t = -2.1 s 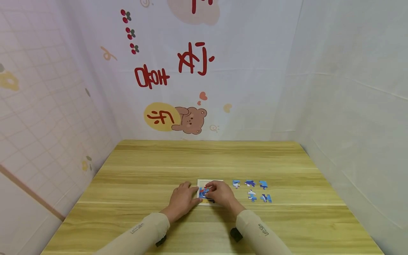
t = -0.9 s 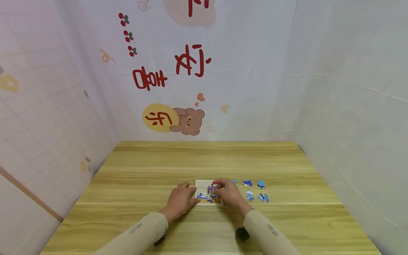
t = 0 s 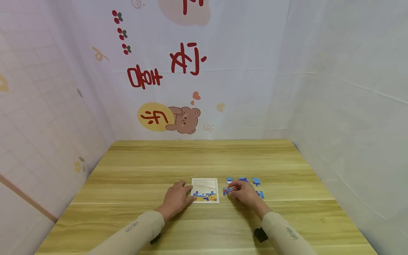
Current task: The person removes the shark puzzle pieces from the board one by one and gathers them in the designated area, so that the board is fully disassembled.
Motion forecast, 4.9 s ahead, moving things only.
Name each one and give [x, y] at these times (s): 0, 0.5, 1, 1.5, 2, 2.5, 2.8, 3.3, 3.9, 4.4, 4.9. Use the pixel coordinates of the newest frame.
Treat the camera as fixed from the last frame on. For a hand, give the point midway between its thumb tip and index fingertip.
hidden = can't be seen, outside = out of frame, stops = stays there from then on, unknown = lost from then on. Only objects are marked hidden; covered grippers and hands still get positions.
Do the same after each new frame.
yellow-orange corner puzzle piece: [213, 197] [213, 197] [213, 197] [213, 197] [213, 197] [213, 197] [213, 196] [212, 195] [217, 195] [234, 202] [256, 206]
left hand: [193, 194] [193, 194] [193, 194] [194, 194] [202, 197] stops
right hand: [229, 193] [236, 193] [237, 193] [223, 193] [211, 198] [211, 199] [211, 198] [211, 197] [217, 198] [234, 203] [257, 207]

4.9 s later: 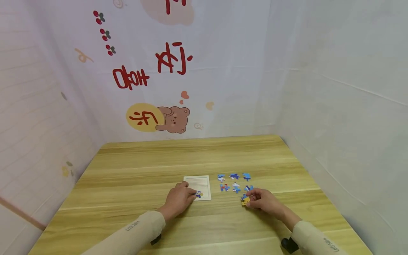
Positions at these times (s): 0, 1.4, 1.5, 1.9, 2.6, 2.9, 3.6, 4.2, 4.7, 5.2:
blue, white and yellow edge puzzle piece: [198, 194] [198, 194] [198, 194] [198, 194] [196, 193] [196, 194] [196, 193] [196, 193] [196, 193] [211, 196]
left hand: [195, 197] [194, 197] [193, 197] [190, 194] [186, 196] stops
right hand: [247, 202] [248, 198] [242, 196] [214, 194] [199, 197] [199, 198] [198, 196] [197, 196] [199, 196] [213, 198]

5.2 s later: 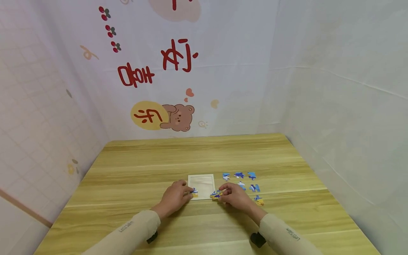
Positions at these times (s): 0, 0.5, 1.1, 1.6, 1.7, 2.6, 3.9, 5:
blue, white and yellow edge puzzle piece: [216, 195] [232, 197] [241, 198] stops
blue and yellow corner puzzle piece: [194, 193] [194, 193] [194, 193] [194, 193] [194, 193] [194, 193] [192, 192] [205, 193]
right hand: [219, 197] [235, 200] [245, 201] [244, 200] [240, 199] [196, 194] [194, 195] [207, 195]

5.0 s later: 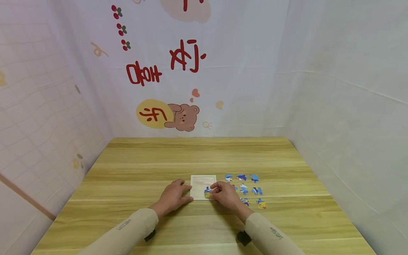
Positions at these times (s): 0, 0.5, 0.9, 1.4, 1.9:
blue and yellow corner puzzle piece: [208, 193] [215, 194] [224, 197] [229, 198] [229, 199]
right hand: [210, 195] [217, 197] [226, 199] [231, 201] [232, 202]

